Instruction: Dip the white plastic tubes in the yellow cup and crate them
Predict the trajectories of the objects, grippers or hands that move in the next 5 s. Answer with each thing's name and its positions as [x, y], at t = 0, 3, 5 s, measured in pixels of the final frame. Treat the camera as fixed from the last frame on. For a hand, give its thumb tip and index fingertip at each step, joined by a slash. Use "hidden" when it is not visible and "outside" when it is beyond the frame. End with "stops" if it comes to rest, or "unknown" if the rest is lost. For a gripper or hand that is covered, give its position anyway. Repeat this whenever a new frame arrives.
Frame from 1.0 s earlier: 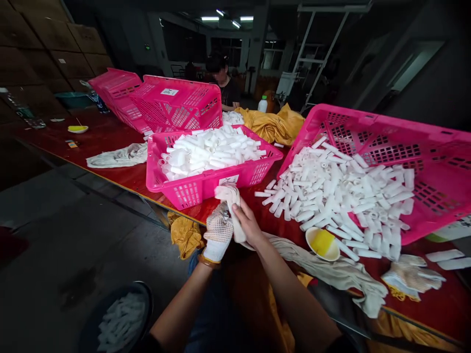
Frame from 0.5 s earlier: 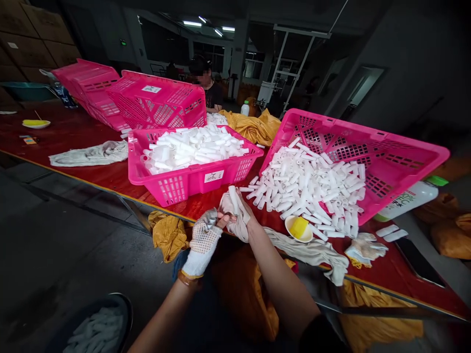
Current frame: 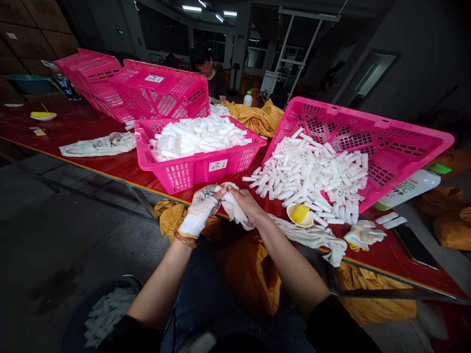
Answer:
small white cloth: [235, 206] [228, 195] [228, 195]
orange sack: [249, 270] [261, 276] [275, 272]
white plastic tube: [223, 193] hidden [304, 234]
white plastic tube: [395, 223] [395, 223] [333, 251]
left hand: [229, 190]/[220, 199] [240, 233]/[242, 240] [302, 234]/[297, 231]
right hand: [226, 183]/[225, 196] [282, 299]/[287, 301] [343, 254]/[326, 246]

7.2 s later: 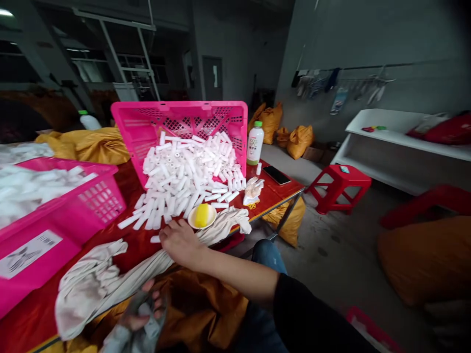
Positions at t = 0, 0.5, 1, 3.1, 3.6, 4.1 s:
white plastic tube: [259, 169] [258, 168] [242, 256] [213, 331] [198, 344] outside
right hand: [161, 245]/[161, 240] [251, 165]/[253, 167] [238, 261]/[230, 264] [201, 350]/[197, 351] [201, 350]/[191, 342] outside

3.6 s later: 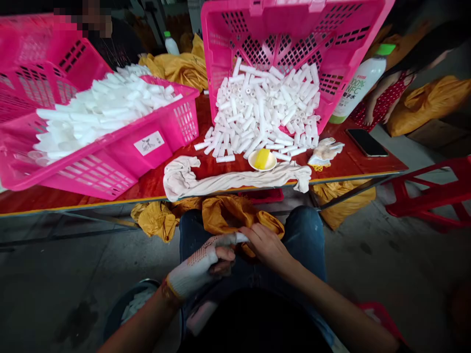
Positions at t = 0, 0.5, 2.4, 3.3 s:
white plastic tube: [240, 237] [240, 242] [242, 249] [242, 214]
left hand: [233, 256]/[246, 249] [229, 254]/[235, 244] [235, 272]/[248, 253] [198, 255]/[202, 246]
right hand: [244, 240]/[236, 233] [235, 249]/[231, 245] [244, 246]/[239, 243] [240, 216]/[232, 207]

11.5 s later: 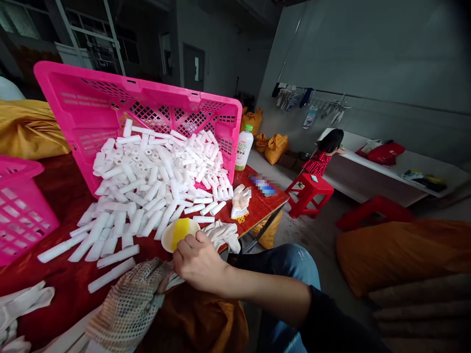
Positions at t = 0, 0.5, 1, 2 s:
left hand: [160, 273]/[168, 269] [160, 272]/[169, 266] [165, 269]/[166, 264] [148, 276]/[153, 267]
right hand: [176, 257]/[181, 261] [175, 239]/[179, 245] [184, 221]/[186, 222] [184, 254]/[187, 257]

